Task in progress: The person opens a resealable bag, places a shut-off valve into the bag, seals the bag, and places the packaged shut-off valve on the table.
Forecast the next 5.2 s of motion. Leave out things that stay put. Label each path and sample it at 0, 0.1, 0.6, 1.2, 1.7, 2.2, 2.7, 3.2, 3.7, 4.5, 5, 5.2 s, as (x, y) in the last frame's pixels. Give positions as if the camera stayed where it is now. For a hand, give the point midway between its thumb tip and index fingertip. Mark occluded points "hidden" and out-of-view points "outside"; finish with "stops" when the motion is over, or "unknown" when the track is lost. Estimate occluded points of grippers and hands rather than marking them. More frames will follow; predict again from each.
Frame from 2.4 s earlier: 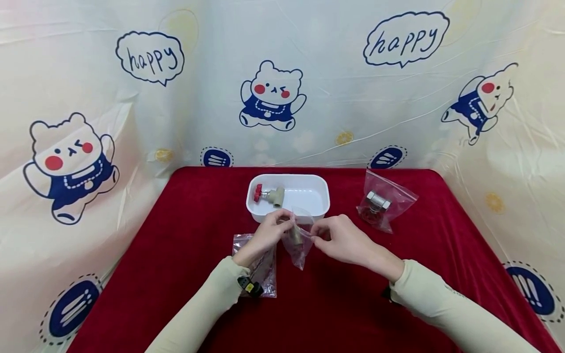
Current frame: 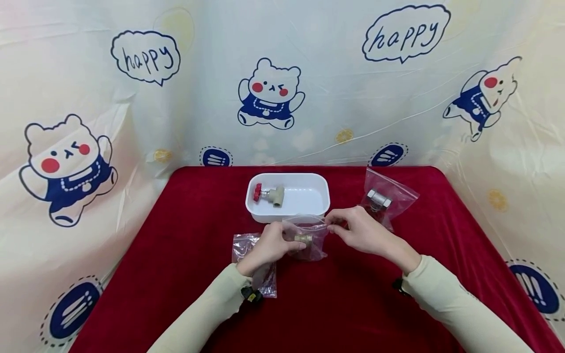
left hand: (296, 241) (296, 241) (290, 236) (280, 227) (278, 226) stops
right hand: (318, 229) (318, 229) (320, 228) (322, 226) (324, 225) (297, 222) (281, 224) (281, 224) (286, 223) (291, 223) (295, 223) (296, 223)

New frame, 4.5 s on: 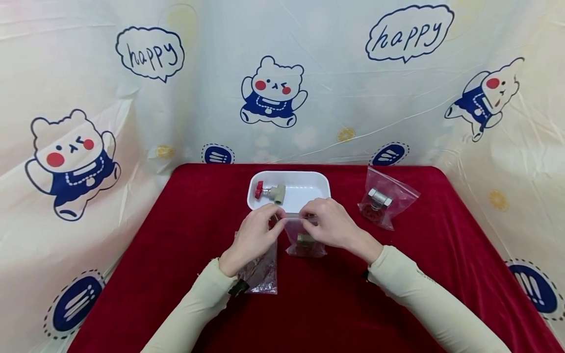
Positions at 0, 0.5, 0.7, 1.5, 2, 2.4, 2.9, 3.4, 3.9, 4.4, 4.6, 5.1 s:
right hand: (293, 220) (297, 220) (298, 221) (306, 222) (309, 222) (314, 221) (321, 221) (303, 221) (296, 221) (302, 225) stops

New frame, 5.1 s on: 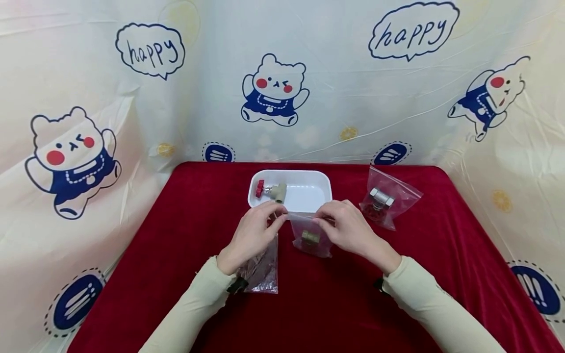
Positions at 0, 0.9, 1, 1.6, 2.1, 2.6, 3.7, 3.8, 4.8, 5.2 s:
clear zip bag with brass valve: (310, 234) (350, 213) (353, 211) (363, 207) (363, 207) (366, 204) stops
empty clear zip bag: (259, 265) (259, 265) (259, 265) (259, 265) (259, 265) (259, 265) (269, 265) (269, 264) (294, 248) (298, 241)
left hand: (279, 218) (260, 225) (259, 227) (253, 229) (252, 231) (244, 234) (251, 237) (253, 235) (287, 222) (294, 218)
right hand: (306, 223) (350, 199) (353, 197) (363, 194) (369, 186) (337, 206) (309, 228) (308, 227) (296, 229) (297, 229)

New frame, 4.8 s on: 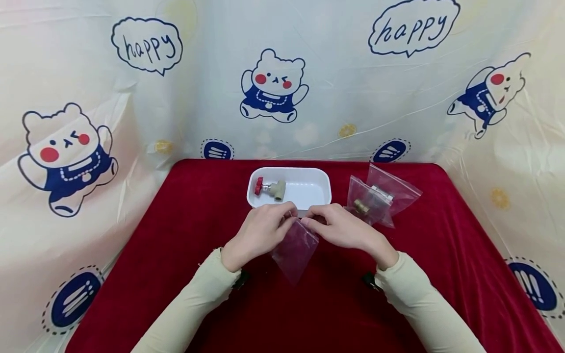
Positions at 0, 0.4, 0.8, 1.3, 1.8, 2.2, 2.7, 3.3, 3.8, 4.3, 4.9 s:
empty clear zip bag: (295, 246) (299, 239) (304, 232) (305, 231) (304, 231) stops
left hand: (287, 220) (293, 216) (298, 214) (295, 210) (296, 211) (298, 231) stops

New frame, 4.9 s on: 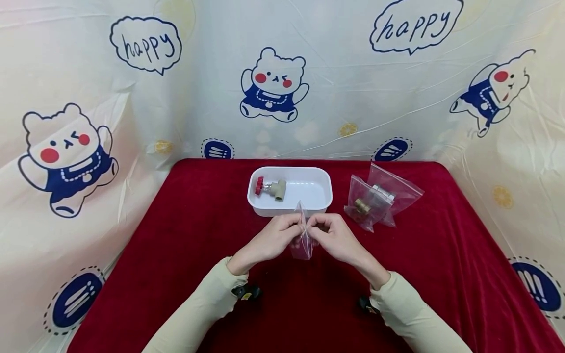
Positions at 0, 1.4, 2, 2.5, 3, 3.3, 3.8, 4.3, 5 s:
left hand: (294, 231) (294, 233) (293, 231) (289, 230) (282, 229) (286, 225) (305, 227) (304, 223) (296, 223)
right hand: (299, 232) (299, 232) (296, 224) (304, 228) (313, 228) (315, 226) (307, 221) (298, 222) (291, 238)

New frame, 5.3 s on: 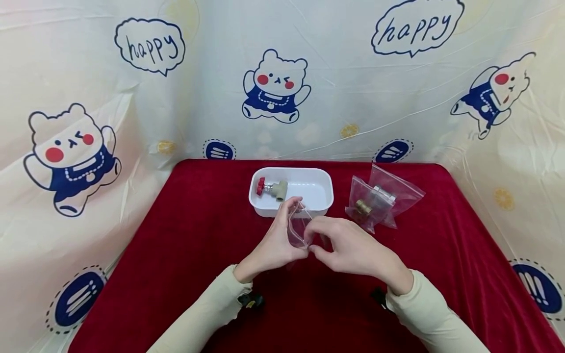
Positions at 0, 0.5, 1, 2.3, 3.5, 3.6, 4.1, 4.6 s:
empty clear zip bag: (300, 229) (304, 240) (304, 242) (297, 239) (296, 233) stops
left hand: (298, 225) (306, 233) (308, 235) (296, 227) (294, 228) (295, 228) (297, 227) (298, 224)
right hand: (298, 246) (302, 257) (306, 259) (290, 172) (273, 194) (272, 194) (278, 192) (279, 191)

